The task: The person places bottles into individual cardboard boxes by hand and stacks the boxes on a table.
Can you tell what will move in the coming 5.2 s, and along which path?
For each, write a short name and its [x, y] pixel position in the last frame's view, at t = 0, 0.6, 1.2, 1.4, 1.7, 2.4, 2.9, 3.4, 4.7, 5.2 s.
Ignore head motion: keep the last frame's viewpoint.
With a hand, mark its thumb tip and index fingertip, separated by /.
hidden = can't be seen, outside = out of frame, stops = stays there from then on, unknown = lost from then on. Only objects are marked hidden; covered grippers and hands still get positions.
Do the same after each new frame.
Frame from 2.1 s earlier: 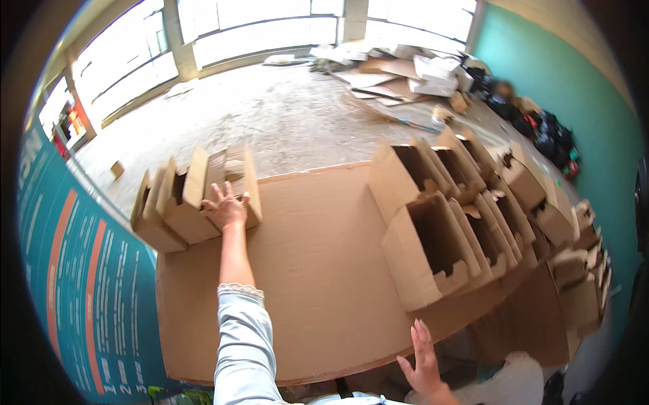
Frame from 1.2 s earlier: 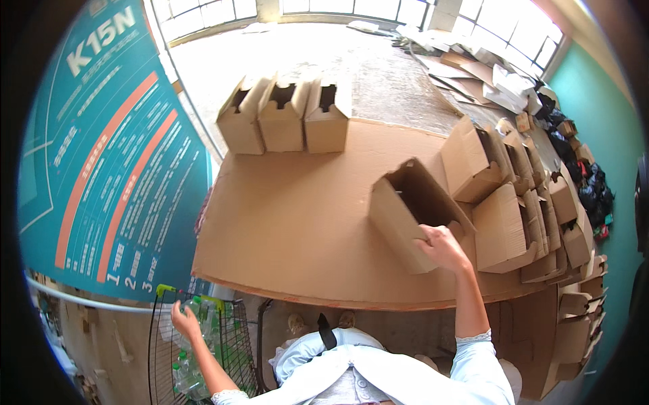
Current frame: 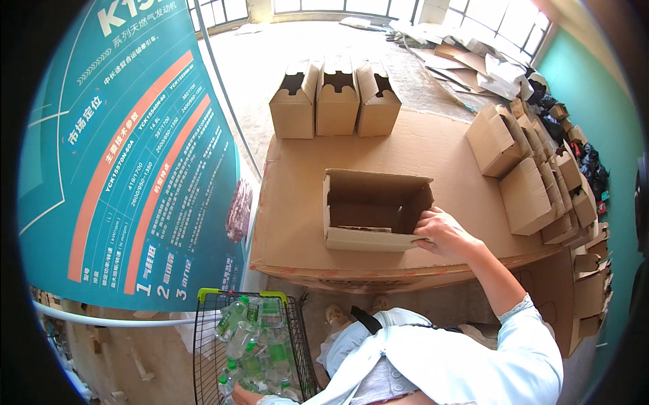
brown cardboard box: [375, 211] [374, 210] [410, 226] [409, 229] [402, 233] [414, 221] [409, 216] [408, 220] [414, 216] [430, 212]
clear plastic bottle with green cap: hidden [242, 390] [385, 200] [438, 212] [392, 247] [397, 226] stops
clear plastic bottle with green cap: hidden hidden hidden hidden hidden hidden [244, 371] [265, 346] [399, 238] [437, 232]
left hand: [234, 374]/[239, 380] [234, 388]/[234, 380] [409, 239]/[374, 172] [432, 236]/[431, 197] [375, 258]/[384, 233] [404, 222]/[404, 205] [270, 371]/[255, 369] [284, 362]/[268, 361] [386, 254]/[391, 229] [415, 233]/[397, 197]
right hand: [415, 246]/[420, 240] [413, 248]/[420, 245] [441, 262]/[446, 260] [442, 262]/[446, 261] [436, 263]/[442, 262] [440, 252]/[446, 251] [443, 250]/[447, 247] [445, 249]/[447, 250] [445, 258]/[447, 253] [455, 248]/[468, 219]

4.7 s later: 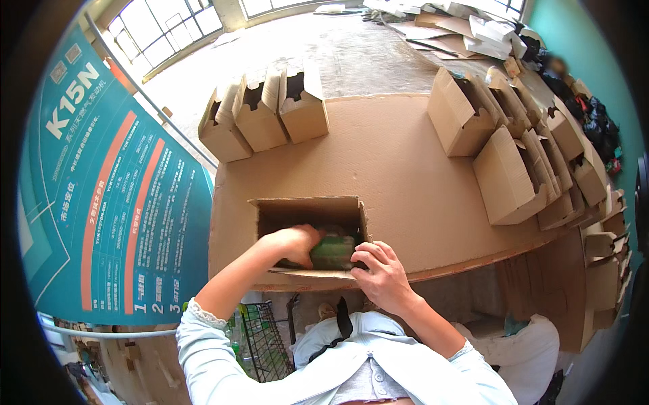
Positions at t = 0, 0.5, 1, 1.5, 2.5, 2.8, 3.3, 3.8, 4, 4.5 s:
brown cardboard box: [309, 238] [315, 236] [306, 242] [312, 242] [344, 188] [358, 126] [345, 93] stops
brown cardboard box: [459, 114] [459, 114] [459, 114] [459, 114] [459, 114] [459, 114] [459, 114] [459, 114] [462, 117] [332, 188]
left hand: [308, 271]/[321, 241] [288, 263]/[275, 225] [283, 246]/[249, 205] [297, 250]/[291, 212] [357, 234]/[343, 202] [376, 158]/[356, 139] [359, 100]/[338, 92] [370, 168]/[361, 141] [299, 225]/[289, 210] [233, 357]/[233, 359]
right hand: [360, 279]/[359, 275] [366, 270]/[376, 238] [341, 222]/[349, 179] [340, 266]/[350, 226] [383, 180]/[363, 151] [401, 208]/[393, 175] [469, 269]/[485, 237] [453, 117]/[470, 91] [450, 118]/[455, 110] [358, 223]/[355, 214]

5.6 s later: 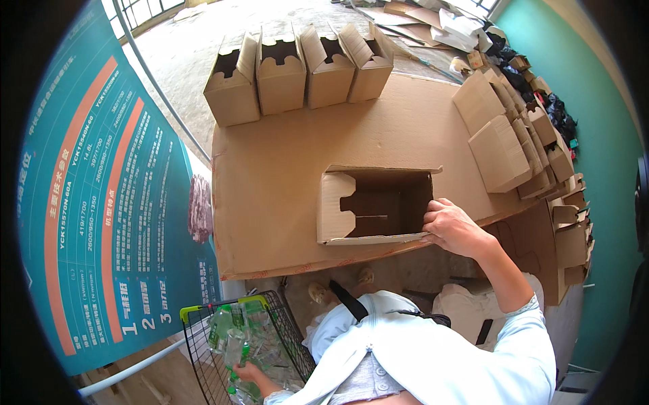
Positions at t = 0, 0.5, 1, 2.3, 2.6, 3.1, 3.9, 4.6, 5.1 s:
brown cardboard box: [377, 206] [376, 208] [377, 201] [402, 206] [396, 207] [375, 208] [384, 206] [412, 200] [412, 203]
clear plastic bottle with green cap: [237, 354] [239, 349] [250, 367] [361, 217] [367, 214] [383, 203] stops
clear plastic bottle with green cap: hidden hidden hidden hidden hidden [221, 326] [221, 330] [377, 186] [373, 226]
left hand: [246, 363]/[238, 364] [256, 358]/[241, 359] [240, 350]/[228, 358] [364, 207]/[362, 205] [387, 205]/[386, 198] [226, 334]/[215, 333] [234, 333]/[225, 339] [399, 221]/[363, 168] [363, 246]/[366, 218]
right hand: [425, 241]/[430, 238] [424, 245]/[429, 241] [416, 239]/[422, 233] [419, 236]/[421, 230] [424, 228]/[426, 223] [430, 222]/[431, 213] [422, 233]/[425, 226] [427, 229]/[431, 223] [424, 236]/[428, 231]

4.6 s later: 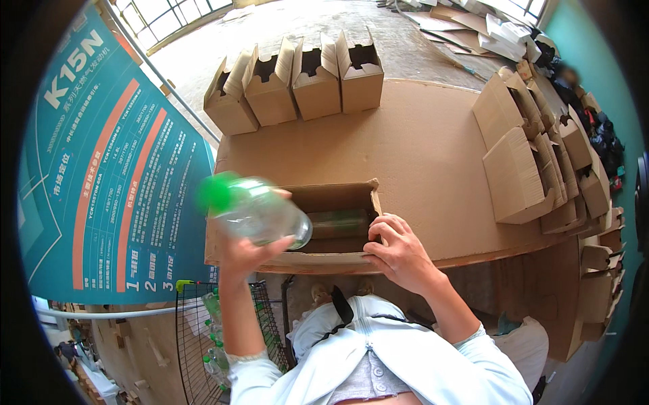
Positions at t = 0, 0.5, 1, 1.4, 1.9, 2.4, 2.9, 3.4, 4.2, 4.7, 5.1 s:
brown cardboard box: [324, 227] [322, 230] [319, 230] [317, 230] [318, 233] [346, 219] [409, 124] [404, 72] stops
brown cardboard box: [518, 177] [518, 177] [518, 177] [518, 177] [518, 177] [518, 177] [518, 177] [518, 177] [514, 174] [339, 209] [310, 223]
clear plastic bottle with green cap: [258, 212] [331, 244] [323, 226] hidden hidden hidden hidden hidden hidden hidden hidden
left hand: [285, 247]/[264, 192] [317, 262]/[331, 234] [290, 263]/[273, 241] [289, 229]/[275, 183] [297, 249]/[303, 209] [335, 273]/[338, 234] [423, 164]/[403, 137] [420, 88]/[397, 71] [391, 176]/[386, 158] [217, 290]/[209, 283] [233, 328]/[221, 322]
right hand: [364, 259]/[370, 254] [361, 266]/[366, 262] [363, 256]/[370, 228] [359, 224]/[359, 183] [344, 266]/[348, 228] [388, 231]/[374, 194] [436, 208]/[444, 172] [525, 244]/[543, 220] [499, 203]/[502, 198] [365, 257]/[360, 246] [343, 271]/[339, 263]

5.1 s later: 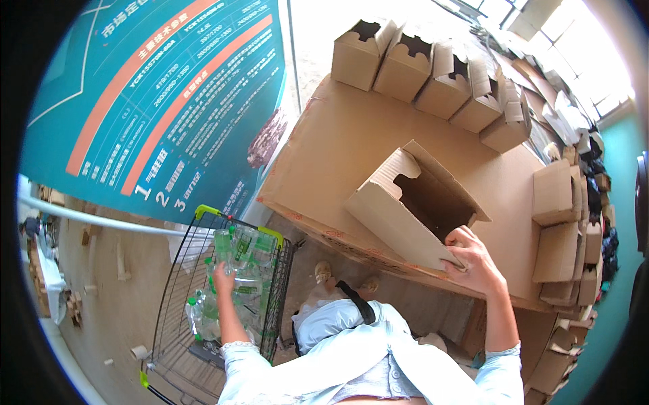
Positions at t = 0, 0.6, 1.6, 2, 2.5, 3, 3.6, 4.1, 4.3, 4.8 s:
brown cardboard box: [418, 209] [423, 238] [431, 229] [436, 226] [437, 225] [432, 220] [432, 222] stops
clear plastic bottle with green cap: [223, 251] [244, 245] [377, 200] [410, 232] [423, 225] [418, 219] stops
clear plastic bottle with green cap: hidden hidden hidden hidden hidden hidden [242, 266] [244, 274] [234, 289] [205, 244]
left hand: [233, 273]/[222, 262] [251, 260]/[238, 243] [407, 243]/[379, 160] [393, 242]/[412, 218] [410, 223]/[412, 215] [227, 272]/[223, 262] [244, 280]/[243, 275] [244, 298]/[234, 285] [244, 304]/[234, 301] [205, 244]/[179, 208]
right hand: [441, 266]/[442, 257] [458, 288]/[460, 287] [451, 274]/[453, 273] [447, 275]/[452, 274] [447, 276]/[450, 273] [453, 270]/[460, 270] [459, 271]/[467, 269] [458, 272]/[465, 270] [454, 270]/[460, 267] [454, 273]/[457, 273]

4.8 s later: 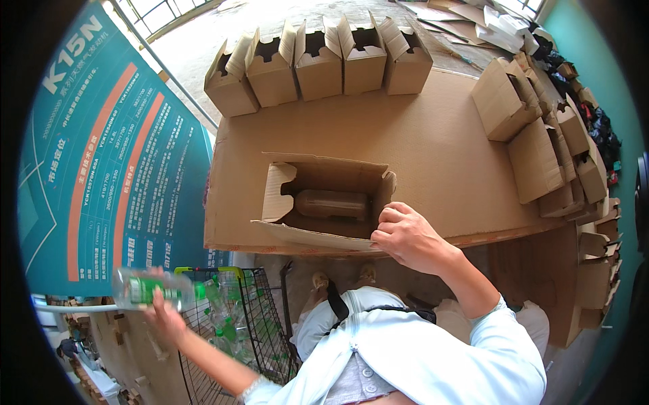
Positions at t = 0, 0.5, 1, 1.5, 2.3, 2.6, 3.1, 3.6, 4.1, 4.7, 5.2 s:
brown cardboard box: [327, 204] [338, 205] [335, 203] [321, 204] [318, 203] [280, 176] [247, 125] [237, 116] [247, 116] [240, 117] [240, 117]
brown cardboard box: [537, 162] [537, 162] [537, 162] [537, 162] [537, 162] [537, 162] [537, 162] [537, 162] [537, 162] [530, 162] [353, 187]
clear plastic bottle with green cap: [157, 291] [349, 210] [348, 217] hidden hidden hidden hidden hidden hidden hidden hidden
left hand: [156, 290]/[138, 272] [330, 229]/[336, 194] [326, 220]/[322, 190] [285, 200]/[273, 177] [295, 246]/[303, 191] [253, 219]/[264, 165] [222, 153]/[238, 113] [211, 129]/[224, 104] [238, 160]/[232, 133] [285, 233]/[279, 218] [221, 324]/[210, 318]
right hand: [378, 244]/[381, 242] [381, 247]/[386, 244] [392, 241]/[402, 212] [370, 207]/[383, 177] [360, 234]/[366, 184] [323, 201]/[323, 152] [270, 147]/[281, 109] [268, 152]/[270, 114] [477, 198]/[490, 177] [521, 173]/[528, 171] [384, 236]/[387, 233]

